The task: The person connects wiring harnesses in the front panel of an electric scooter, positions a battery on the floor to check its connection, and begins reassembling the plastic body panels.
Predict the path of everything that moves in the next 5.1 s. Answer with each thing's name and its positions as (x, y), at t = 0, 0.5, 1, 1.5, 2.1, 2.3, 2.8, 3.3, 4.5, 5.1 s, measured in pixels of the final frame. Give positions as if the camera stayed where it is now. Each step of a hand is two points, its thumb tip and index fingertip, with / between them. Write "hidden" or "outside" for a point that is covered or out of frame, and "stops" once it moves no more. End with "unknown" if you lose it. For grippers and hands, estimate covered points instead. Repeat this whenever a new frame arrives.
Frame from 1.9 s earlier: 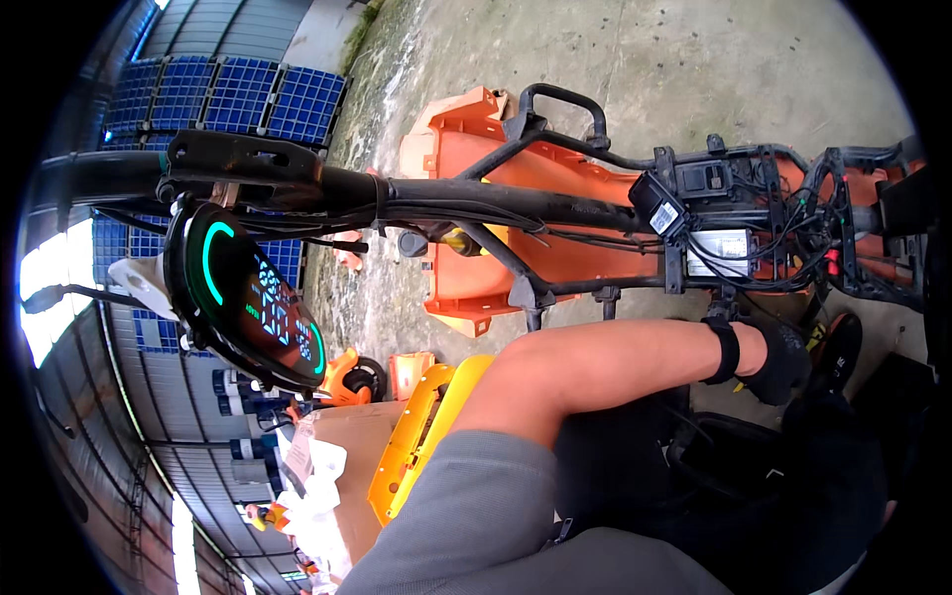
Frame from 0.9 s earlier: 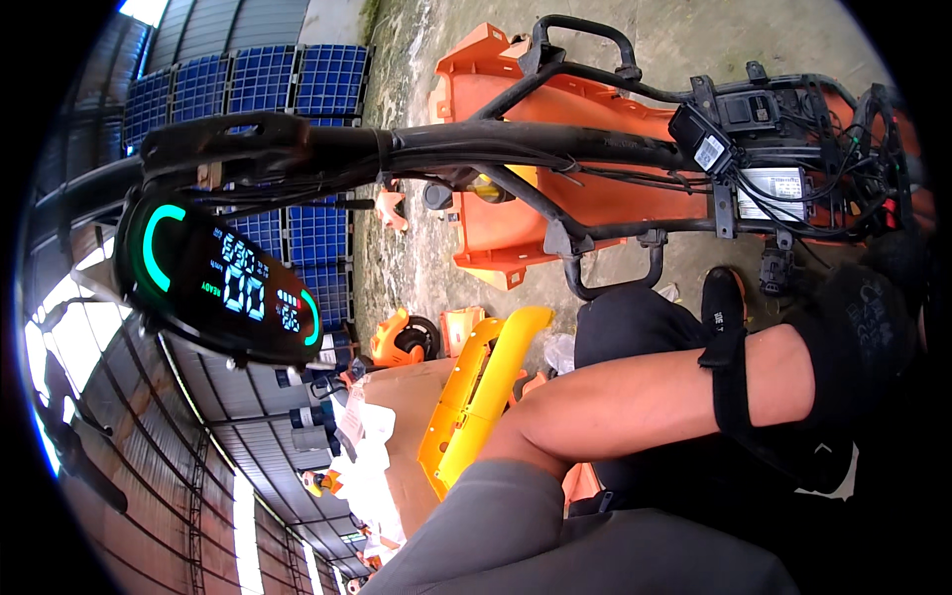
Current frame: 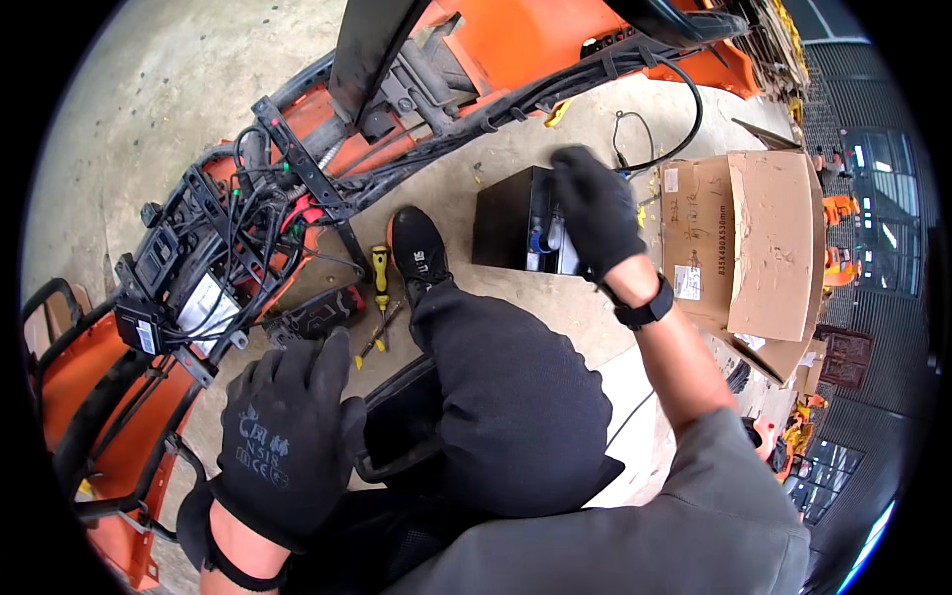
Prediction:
black battery power cable: (695, 126) (680, 140) (683, 135) (690, 134) (681, 138) (679, 141) (675, 143) (675, 146) hidden (635, 190)
left hand: (352, 407)/(341, 338) (359, 409)/(355, 344) (350, 418)/(349, 350) (350, 418)/(352, 351) (354, 418)/(350, 353) (355, 418)/(351, 355) (361, 420)/(353, 359) (367, 420)/(358, 365) (388, 427)/(379, 376) (386, 421)/(382, 378)
right hand: (537, 185)/(541, 173) (549, 199)/(557, 200) (562, 173)/(562, 185) (592, 161)/(574, 166) (592, 160)/(571, 171) (592, 160)/(570, 170) (589, 162)/(569, 170) (582, 168)/(567, 172) (528, 23)/(600, 22) outside

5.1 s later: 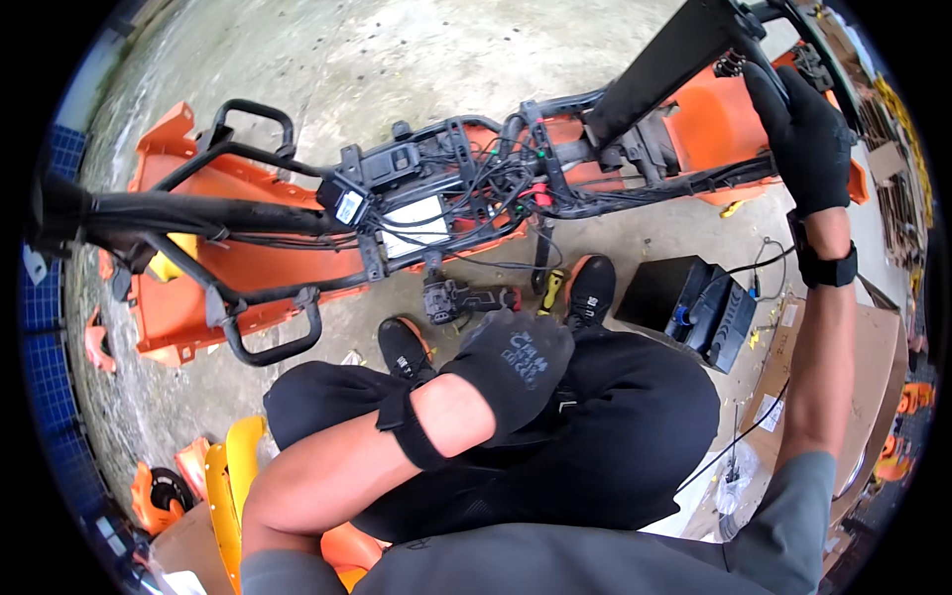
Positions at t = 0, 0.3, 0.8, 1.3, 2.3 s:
left hand: (539, 372)/(553, 339) (544, 366)/(555, 339) (535, 342)/(535, 323) (575, 328)/(574, 311) unknown
right hand: (749, 81)/(758, 67) (749, 81)/(758, 71) (778, 89)/(777, 74) (766, 70)/(765, 56) (748, 89)/(765, 109)

